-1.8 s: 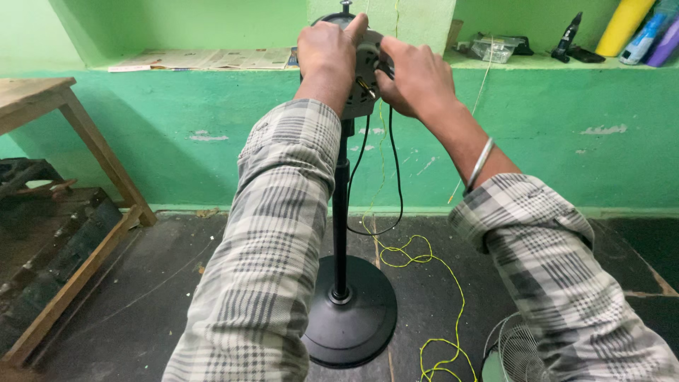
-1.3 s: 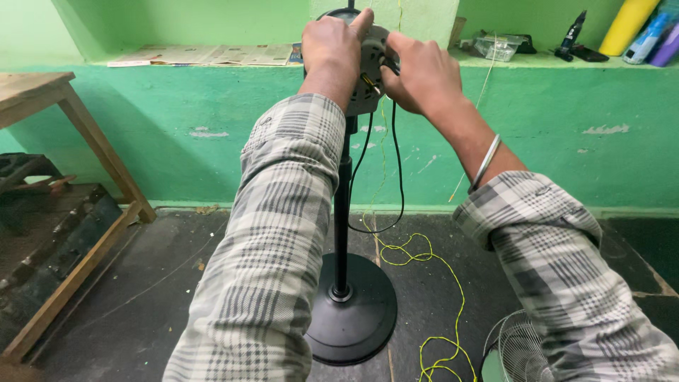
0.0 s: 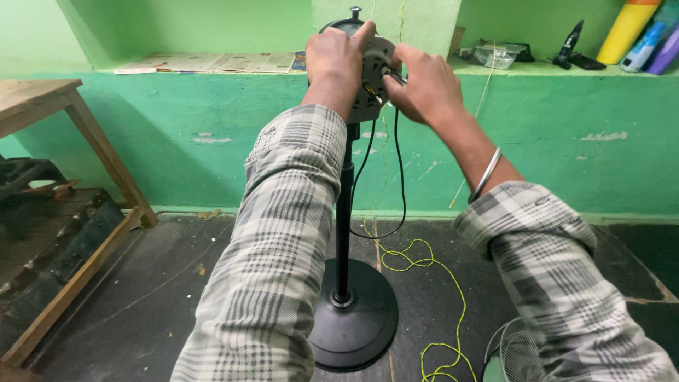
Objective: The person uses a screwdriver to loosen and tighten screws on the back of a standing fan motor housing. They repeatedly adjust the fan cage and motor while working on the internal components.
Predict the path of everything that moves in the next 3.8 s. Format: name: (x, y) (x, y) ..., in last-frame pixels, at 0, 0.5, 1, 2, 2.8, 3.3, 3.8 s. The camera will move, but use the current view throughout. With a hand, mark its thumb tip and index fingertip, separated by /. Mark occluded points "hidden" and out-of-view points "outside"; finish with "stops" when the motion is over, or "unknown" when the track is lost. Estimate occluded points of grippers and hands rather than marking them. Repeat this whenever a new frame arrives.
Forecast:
right hand: (385, 79)/(396, 64) (387, 80)/(395, 67) (388, 81)/(398, 68) (385, 93)/(395, 81) (391, 92)/(389, 72) (391, 84)/(387, 70) (384, 93)/(386, 72)

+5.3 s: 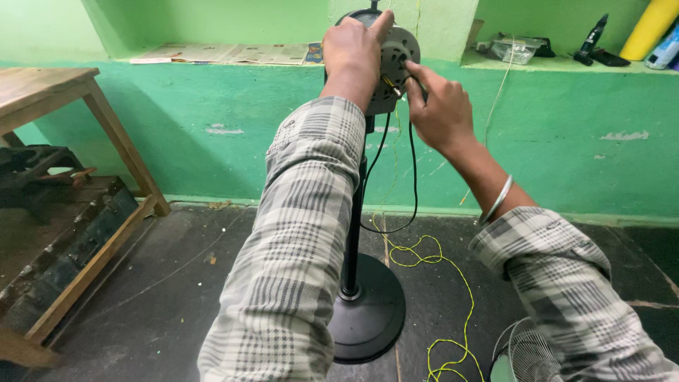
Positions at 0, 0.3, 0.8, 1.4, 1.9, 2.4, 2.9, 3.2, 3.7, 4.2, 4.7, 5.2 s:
black-handled screwdriver: (419, 87) (428, 70) (410, 84) (420, 136) (417, 103) (406, 96) (412, 89) (404, 87) (399, 96) (404, 98) (412, 88) (403, 95)
left hand: (363, 62)/(382, 13) (364, 63)/(385, 11) (364, 66)/(384, 10) (363, 64)/(381, 8) (363, 78)/(380, 6) (363, 71)/(381, 9) (362, 71)/(383, 7) (360, 71)/(382, 9) (360, 72)/(381, 11) (365, 75)/(382, 12) stops
right hand: (409, 82)/(406, 63) (415, 74)/(409, 61) (405, 84)/(403, 66) (408, 133)/(406, 116) (405, 101)/(406, 85) (401, 100)/(405, 93) (405, 97)/(401, 82) (406, 94)/(406, 86) (403, 99)/(407, 94) (405, 104)/(405, 95) (414, 96)/(408, 79) (407, 103)/(405, 93)

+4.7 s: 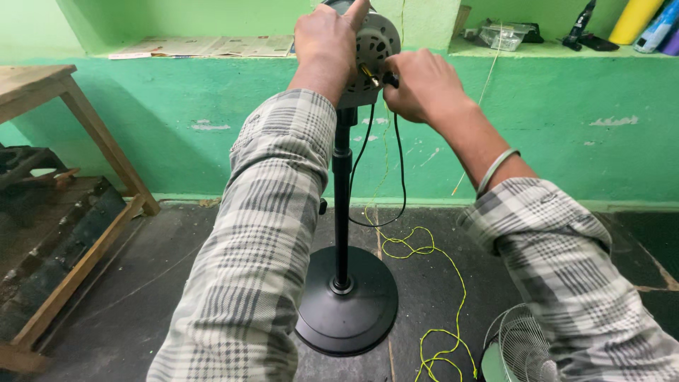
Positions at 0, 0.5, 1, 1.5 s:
right hand: (392, 87)/(385, 69) (384, 94)/(383, 84) (388, 87)/(382, 73) (382, 93)/(380, 81)

